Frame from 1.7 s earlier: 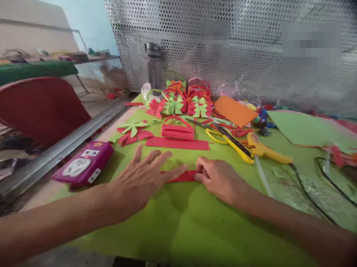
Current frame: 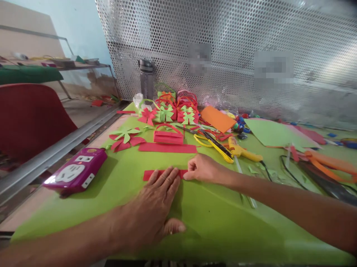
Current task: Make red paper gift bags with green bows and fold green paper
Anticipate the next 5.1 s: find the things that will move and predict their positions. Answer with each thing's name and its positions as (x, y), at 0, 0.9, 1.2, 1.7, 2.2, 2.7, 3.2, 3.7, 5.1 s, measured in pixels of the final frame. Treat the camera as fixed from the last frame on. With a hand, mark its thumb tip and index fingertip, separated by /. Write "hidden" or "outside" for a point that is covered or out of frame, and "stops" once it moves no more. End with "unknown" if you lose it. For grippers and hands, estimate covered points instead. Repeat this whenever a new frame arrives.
narrow folded red paper strip: (176, 175) (181, 173) (185, 172) (190, 172) (191, 172) (188, 172) (186, 172) (189, 175) (184, 171)
left hand: (187, 232)/(182, 179) (180, 233)/(184, 180) (177, 213)/(185, 176) (186, 168)/(180, 174) (196, 181)/(183, 178) (176, 176)/(166, 174) (155, 170)/(145, 170) (181, 182)/(182, 174) (178, 168)/(172, 177)
right hand: (187, 177)/(192, 177) (220, 176)/(227, 177) (217, 169)/(215, 174) (204, 181)/(198, 188) (202, 182)/(195, 186) (203, 183)/(197, 187) (203, 184)/(200, 189) (202, 182)/(195, 185) (205, 170)/(203, 176)

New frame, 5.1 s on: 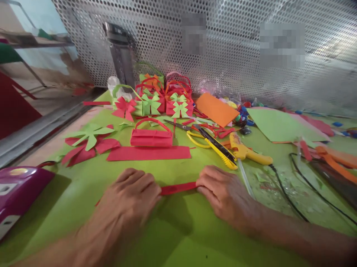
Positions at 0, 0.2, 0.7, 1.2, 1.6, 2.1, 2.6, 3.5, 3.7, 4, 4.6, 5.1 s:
left hand: (161, 190)/(154, 200) (160, 187)/(150, 199) (160, 181)/(146, 194) (154, 182)/(148, 199) (152, 185)/(169, 185) (155, 184)/(161, 192) (154, 187)/(165, 190) (151, 187)/(164, 191) (150, 186)/(163, 190) (149, 186)/(163, 190) (149, 183)/(169, 187) (155, 181)/(150, 192)
right hand: (200, 184)/(198, 192) (199, 182)/(202, 192) (200, 179)/(204, 191) (201, 180)/(206, 191) (202, 180)/(206, 189) (203, 180)/(207, 191) (204, 180)/(206, 191) (205, 180)/(209, 190) (207, 181)/(208, 190) (207, 180)/(209, 191) (206, 179)/(208, 189) (208, 182)/(207, 189)

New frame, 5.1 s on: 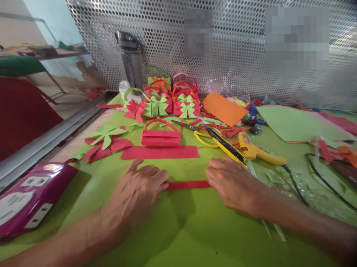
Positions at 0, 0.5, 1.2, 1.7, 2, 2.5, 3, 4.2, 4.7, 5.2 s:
narrow folded red paper strip: (178, 185) (185, 185) (178, 184) (178, 185) (182, 185) (179, 183) (175, 187) (187, 189) (171, 189) (169, 188)
left hand: (165, 178)/(160, 189) (166, 185)/(182, 187) (168, 185)/(177, 187) (165, 185)/(174, 187) (163, 182)/(173, 187) (165, 183)/(175, 188) (167, 184)/(170, 191) (177, 187)/(184, 190) (146, 187)/(148, 192) (148, 185)/(142, 190)
right hand: (216, 181)/(216, 188) (212, 178)/(217, 187) (204, 185)/(180, 184) (206, 189)/(181, 187) (223, 189)/(199, 184) (204, 180)/(202, 185) (178, 191)/(190, 191) (197, 187)/(198, 189) stops

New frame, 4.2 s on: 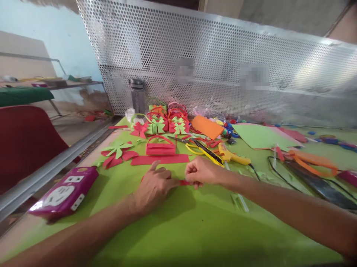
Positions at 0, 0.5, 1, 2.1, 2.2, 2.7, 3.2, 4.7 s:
narrow folded red paper strip: (182, 182) (170, 184) stops
left hand: (175, 181)/(180, 186) (153, 183)/(154, 187) (155, 180)/(148, 187) (161, 183)/(149, 191) (161, 183)/(149, 190) (154, 186)/(145, 192) (151, 185)/(148, 180) (121, 189)/(150, 188)

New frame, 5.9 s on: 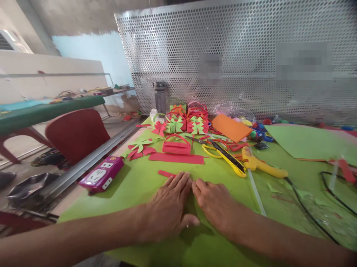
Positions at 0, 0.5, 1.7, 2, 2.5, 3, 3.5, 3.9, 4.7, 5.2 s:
narrow folded red paper strip: (190, 183) (189, 181) (190, 183) (189, 183) (185, 182) (189, 183) (187, 182) (185, 181) stops
left hand: (203, 230)/(193, 182) (167, 203)/(166, 172) (192, 188)/(176, 185) (178, 184)/(166, 181) (154, 174)/(144, 173) unknown
right hand: (206, 199)/(195, 195) (212, 196)/(202, 199) (209, 200)/(196, 191) (208, 197)/(194, 186) (209, 198)/(194, 186) (207, 195)/(195, 188) (206, 196)/(194, 185) (209, 196)/(194, 186) (199, 175)/(200, 181) (189, 182)/(196, 183)

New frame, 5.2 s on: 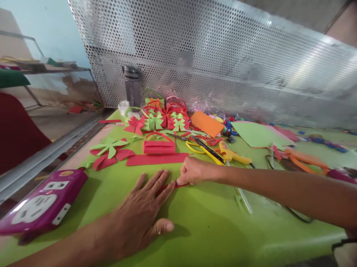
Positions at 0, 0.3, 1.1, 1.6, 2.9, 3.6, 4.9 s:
narrow folded red paper strip: (174, 185) (177, 185) (173, 187) (175, 185) (173, 179) (181, 149) (188, 158)
wide red paper strip: (158, 159) (158, 159) (158, 159) (158, 159) (164, 156) (165, 154) (171, 189)
right hand: (181, 184)/(189, 184) (197, 179)/(206, 181) (185, 186)/(196, 186) (208, 175)/(217, 180) (195, 183)/(189, 184) (192, 158)/(193, 162) (196, 186)/(190, 186)

